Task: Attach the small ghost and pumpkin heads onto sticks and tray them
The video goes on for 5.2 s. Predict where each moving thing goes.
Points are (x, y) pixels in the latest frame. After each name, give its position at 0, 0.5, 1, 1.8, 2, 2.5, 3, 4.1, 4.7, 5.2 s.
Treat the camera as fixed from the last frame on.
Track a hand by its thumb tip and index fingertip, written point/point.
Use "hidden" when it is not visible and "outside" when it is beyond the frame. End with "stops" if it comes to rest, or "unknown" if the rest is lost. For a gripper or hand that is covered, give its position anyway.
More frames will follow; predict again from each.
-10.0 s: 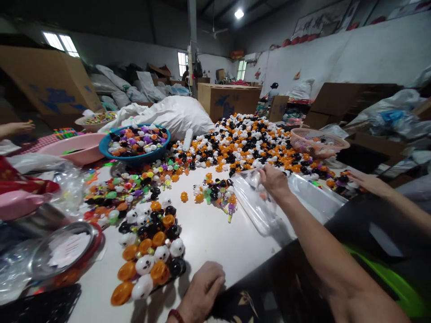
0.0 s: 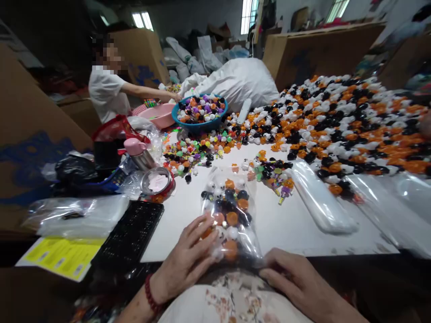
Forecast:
tray filled with ghost and pumpkin toys: (226, 218) (231, 207) (233, 198) (231, 198) (230, 199) (230, 201) (233, 195) stops
clear plastic bag: (230, 223) (232, 220) (235, 219) (236, 218) (237, 218) (237, 220) (239, 221) (237, 218) (243, 217) (242, 221)
small white paper label: hidden hidden hidden hidden hidden (157, 182) (195, 234) (265, 273) (233, 216) (238, 197)
left hand: (208, 255)/(220, 234) (218, 251)/(233, 243) (225, 206)/(233, 185) (159, 180)/(162, 180) (159, 190)/(159, 186) (157, 186)/(155, 180) (188, 224)/(186, 229) (245, 265)/(239, 243) (227, 256)/(235, 254) (227, 270)/(235, 269)
right hand: (262, 270)/(268, 281) (228, 258)/(220, 263) (226, 230)/(224, 237) unknown

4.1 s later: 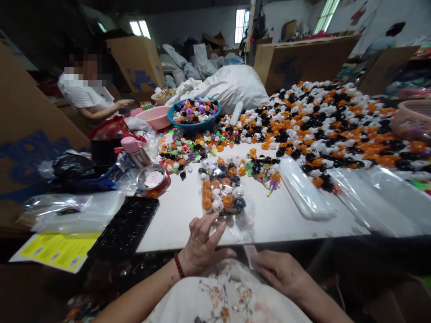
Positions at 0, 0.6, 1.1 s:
small white paper label: (251, 256) (222, 205) (227, 188)
left hand: (232, 249)/(226, 226) (214, 237)/(221, 235) (214, 249)/(221, 247)
right hand: (255, 265)/(247, 270) (223, 229)/(219, 205) (217, 202)/(223, 181)

